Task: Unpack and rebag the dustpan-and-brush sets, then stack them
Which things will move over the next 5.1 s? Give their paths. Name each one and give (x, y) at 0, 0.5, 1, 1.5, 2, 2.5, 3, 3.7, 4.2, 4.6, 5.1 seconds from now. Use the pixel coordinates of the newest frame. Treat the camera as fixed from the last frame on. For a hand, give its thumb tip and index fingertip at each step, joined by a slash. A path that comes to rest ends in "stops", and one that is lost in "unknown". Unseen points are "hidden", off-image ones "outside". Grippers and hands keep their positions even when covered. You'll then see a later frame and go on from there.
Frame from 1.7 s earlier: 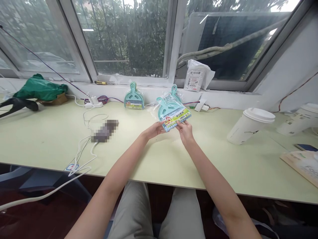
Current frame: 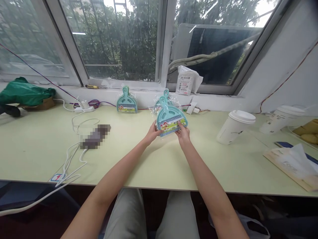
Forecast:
teal dustpan-and-brush set: (170, 119) (165, 114) (166, 114) (168, 115) (168, 116) (162, 117) (160, 121) (166, 122) (152, 115) (136, 108) (127, 105)
clear plastic bag: (167, 115) (163, 112) (165, 113) (167, 113) (167, 116) (162, 117) (160, 121) (166, 122) (152, 115) (136, 108) (127, 105)
left hand: (166, 130)/(162, 121) (161, 127)/(157, 119) (162, 127)/(158, 116) (164, 129)/(162, 119) (163, 126)/(163, 121) (157, 126)/(155, 120) (153, 129)/(155, 124) (159, 127)/(154, 118) (144, 129)/(142, 115) (126, 114)/(126, 115) (120, 111)/(115, 109)
right hand: (178, 121)/(180, 122) (173, 120)/(174, 117) (170, 125)/(175, 117) (171, 125)/(175, 120) (171, 125)/(174, 121) (171, 124)/(171, 126) (175, 125)/(171, 124) (175, 126)/(178, 124) (160, 121)/(165, 120) (144, 114)/(148, 113) (136, 111)/(138, 107)

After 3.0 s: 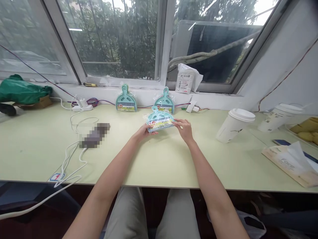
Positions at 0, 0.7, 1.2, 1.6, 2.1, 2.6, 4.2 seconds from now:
teal dustpan-and-brush set: (160, 119) (166, 120) (152, 114) (136, 106) (126, 104) stops
clear plastic bag: (160, 119) (166, 120) (152, 114) (136, 106) (126, 104) stops
teal dustpan: (164, 103) (164, 103) (164, 103) (164, 103) (164, 103) (164, 103) (161, 113)
teal hand brush: (164, 102) (164, 102) (164, 102) (164, 102) (164, 102) (164, 102) (158, 108)
colorful paper label: (166, 110) (166, 110) (166, 110) (166, 110) (166, 110) (166, 110) (161, 118)
clear plastic bag: (164, 102) (164, 102) (164, 102) (164, 102) (164, 102) (164, 102) (161, 112)
left hand: (153, 127)/(155, 123) (160, 126)/(154, 116) (144, 128)/(142, 113) (126, 113)/(125, 114) (119, 109)/(114, 107) (120, 109)/(116, 105) (135, 118)/(138, 118)
right hand: (175, 123)/(171, 122) (175, 125)/(178, 122) (160, 120)/(165, 119) (144, 113)/(147, 112) (135, 109)/(137, 106) (133, 111)/(138, 105) (172, 118)/(171, 117)

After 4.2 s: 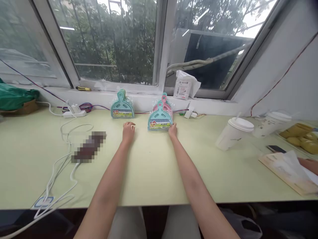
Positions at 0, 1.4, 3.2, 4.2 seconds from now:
teal dustpan: (160, 119) (158, 133) (154, 134) (149, 138)
teal hand brush: (160, 118) (157, 132) (153, 134) (179, 134)
colorful paper label: (160, 125) (162, 139) (186, 137) (202, 140)
clear plastic bag: (160, 119) (152, 133) (119, 130) (119, 130)
left hand: (133, 127)/(137, 126) (144, 130)/(146, 130) (145, 129)/(147, 130) (141, 132)/(141, 137)
right hand: (172, 126)/(171, 125) (165, 137)/(168, 133) (192, 136)/(182, 135) (181, 129)/(177, 131)

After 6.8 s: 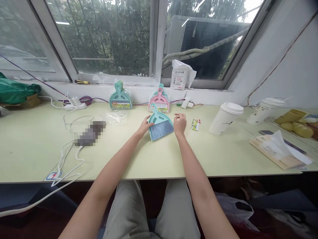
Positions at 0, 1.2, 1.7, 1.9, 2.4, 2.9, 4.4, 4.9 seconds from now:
teal dustpan: (160, 124) (149, 120) (153, 121) (153, 119) (153, 119) (154, 119) (150, 126) (151, 124)
teal hand brush: (160, 123) (148, 120) (152, 119) (151, 118) (152, 117) (153, 117) (148, 125) (149, 123)
colorful paper label: (196, 124) (167, 123) (156, 125) (154, 125) (155, 124) (156, 122) (154, 128) (154, 126)
clear plastic bag: (117, 118) (117, 118) (117, 118) (117, 118) (117, 118) (116, 118) (124, 116) (132, 114)
left hand: (155, 123)/(152, 116) (145, 118)/(144, 117) (154, 126)/(151, 118) (153, 126)/(150, 118) (150, 124)/(149, 118) (134, 119)/(133, 114) (126, 122)/(131, 119) (139, 119)/(141, 114)
right hand: (176, 117)/(174, 115) (166, 120)/(165, 120) (154, 124)/(154, 120) (157, 124)/(159, 118) (157, 125)/(160, 121) (159, 124)/(162, 120) (158, 128)/(158, 123) (158, 126)/(158, 122)

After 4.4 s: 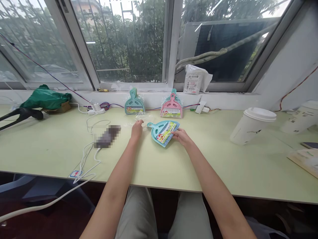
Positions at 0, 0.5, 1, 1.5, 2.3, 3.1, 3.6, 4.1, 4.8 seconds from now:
teal dustpan: (163, 131) (164, 129) (165, 125) (167, 124) (172, 118) (174, 116) (175, 116) (179, 114) (168, 117)
teal hand brush: (161, 130) (162, 128) (163, 123) (165, 122) (170, 116) (174, 114) (175, 113) (178, 112) (168, 115)
colorful paper label: (167, 133) (167, 131) (168, 129) (169, 127) (174, 124) (175, 125) (176, 125) (180, 123) (172, 126)
clear plastic bag: (138, 120) (146, 118) (147, 114) (155, 116) (164, 113) (172, 111) (174, 112) (176, 113) (167, 118)
left hand: (139, 127)/(145, 123) (152, 123)/(154, 118) (153, 122)/(149, 115) (157, 132)/(159, 119) (166, 126)/(169, 124) (167, 124)/(160, 115) (168, 125)/(162, 115) (171, 124)/(171, 120) (142, 115)/(156, 112)
right hand: (171, 133)/(171, 128) (171, 131)/(171, 127) (172, 129)/(173, 125) (173, 127)/(175, 124) (176, 124)/(180, 122) (181, 123)/(182, 123) (185, 120)/(183, 121) (183, 122)/(186, 120) (174, 125)/(176, 122)

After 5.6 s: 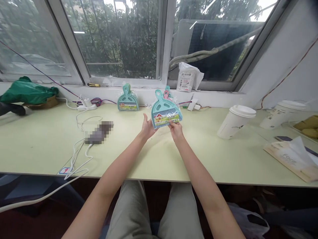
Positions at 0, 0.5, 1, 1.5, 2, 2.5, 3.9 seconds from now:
teal dustpan: (164, 110) (165, 111) (164, 115) (156, 114) (160, 120) (168, 118) (127, 103)
teal hand brush: (164, 108) (164, 109) (163, 113) (156, 113) (160, 119) (168, 116) (127, 102)
colorful paper label: (166, 118) (166, 120) (165, 122) (158, 120) (161, 126) (167, 124) (127, 109)
clear plastic bag: (164, 111) (164, 112) (164, 115) (156, 115) (160, 121) (168, 118) (127, 103)
left hand: (144, 111)/(160, 114) (159, 119)/(159, 117) (159, 122)/(157, 116) (150, 120)/(152, 119) (155, 129)/(157, 125) (158, 123)/(152, 111) (119, 108)/(118, 107)
right hand: (169, 120)/(171, 117) (169, 120)/(172, 117) (169, 120)/(169, 121) (170, 125)/(169, 113) (170, 124)/(170, 123) (175, 123)/(178, 121) (134, 108)/(135, 105)

